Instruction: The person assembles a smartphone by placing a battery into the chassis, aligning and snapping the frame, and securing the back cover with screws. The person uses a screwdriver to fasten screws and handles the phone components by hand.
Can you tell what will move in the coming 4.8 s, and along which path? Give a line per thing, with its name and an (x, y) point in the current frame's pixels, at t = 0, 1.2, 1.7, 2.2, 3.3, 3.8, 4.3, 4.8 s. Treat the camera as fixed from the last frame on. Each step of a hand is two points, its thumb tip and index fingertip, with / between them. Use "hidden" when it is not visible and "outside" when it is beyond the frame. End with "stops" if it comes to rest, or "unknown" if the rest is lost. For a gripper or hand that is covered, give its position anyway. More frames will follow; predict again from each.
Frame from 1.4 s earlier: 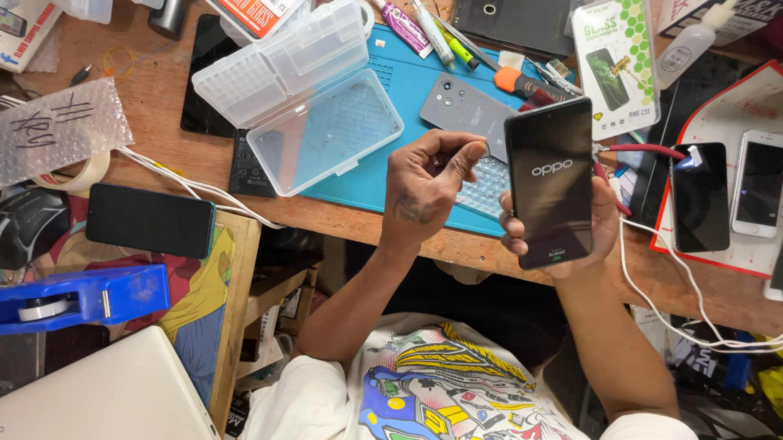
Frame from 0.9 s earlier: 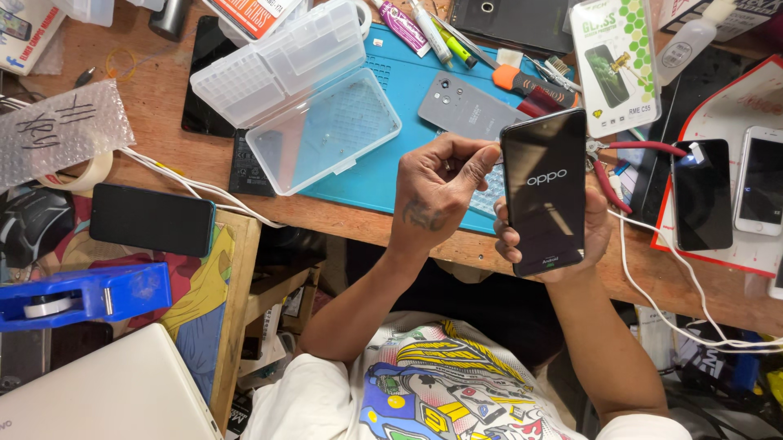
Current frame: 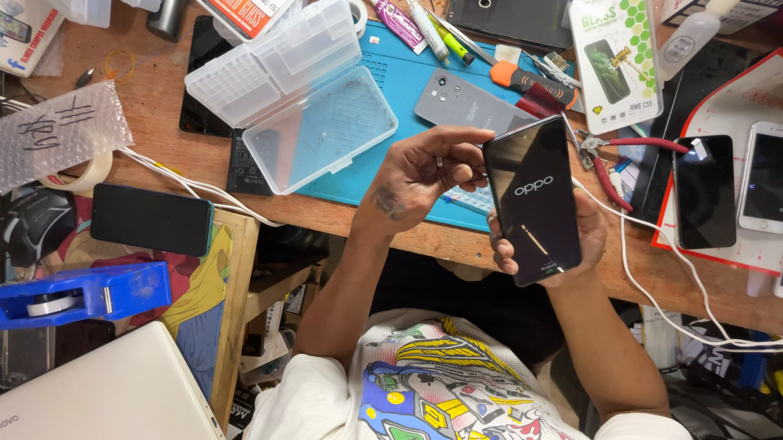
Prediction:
black Oppo smartphone with open back: (533, 200) (526, 205) (488, 181) (473, 180) (479, 176) stops
silver precision screwdriver with red cap: (557, 75) (557, 75) (557, 75) (557, 75) (557, 75) (571, 64) (584, 53) (464, 205)
left hand: (473, 180)/(486, 134) (460, 170)/(467, 145) (430, 189)/(435, 166) (412, 182)/(409, 148) (414, 181)/(413, 152) (409, 181)/(410, 157) (409, 181)/(410, 162) (427, 210)/(428, 205)
right hand: (582, 191)/(513, 190) (581, 197)/(503, 189) (502, 226)/(494, 166) (482, 223)/(478, 158) (496, 197)/(503, 152) (537, 68)/(540, 53) (591, 9)/(597, 10) (442, 222)/(438, 203)

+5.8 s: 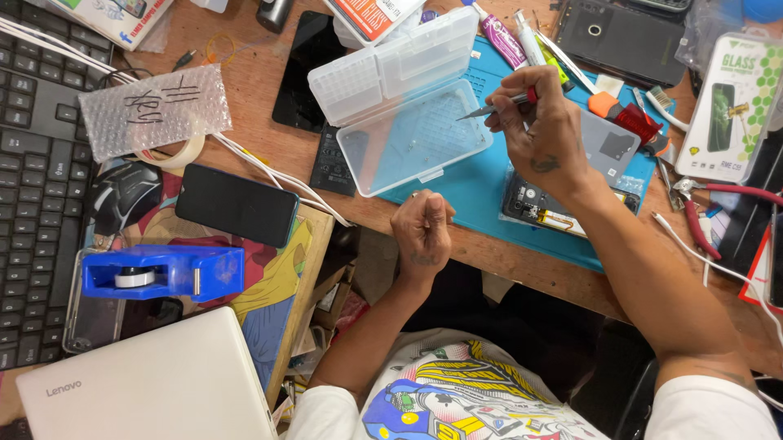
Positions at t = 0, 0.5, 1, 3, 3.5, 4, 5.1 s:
silver precision screwdriver with red cap: (499, 106) (550, 130) (637, 162) (686, 163) (679, 166) (679, 164) (635, 181)
left hand: (437, 193)/(445, 218) (467, 191)/(458, 195) (566, 172)/(553, 152) unknown
right hand: (490, 92)/(506, 79) (551, 117)/(570, 106) (642, 161)/(681, 153) (678, 158)/(720, 138) (674, 160)/(716, 140) (673, 158)/(715, 138) (598, 179)/(635, 158)

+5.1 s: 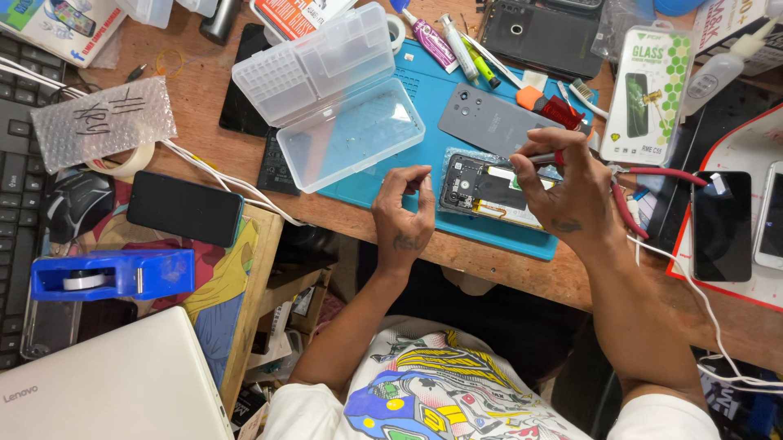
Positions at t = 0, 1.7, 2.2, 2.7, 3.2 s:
silver precision screwdriver with red cap: (544, 159) hidden hidden hidden (505, 154)
right hand: (515, 161)/(540, 137) (501, 156)/(516, 129) (501, 155)/(517, 128) (501, 160)/(518, 129) (489, 162)/(493, 133)

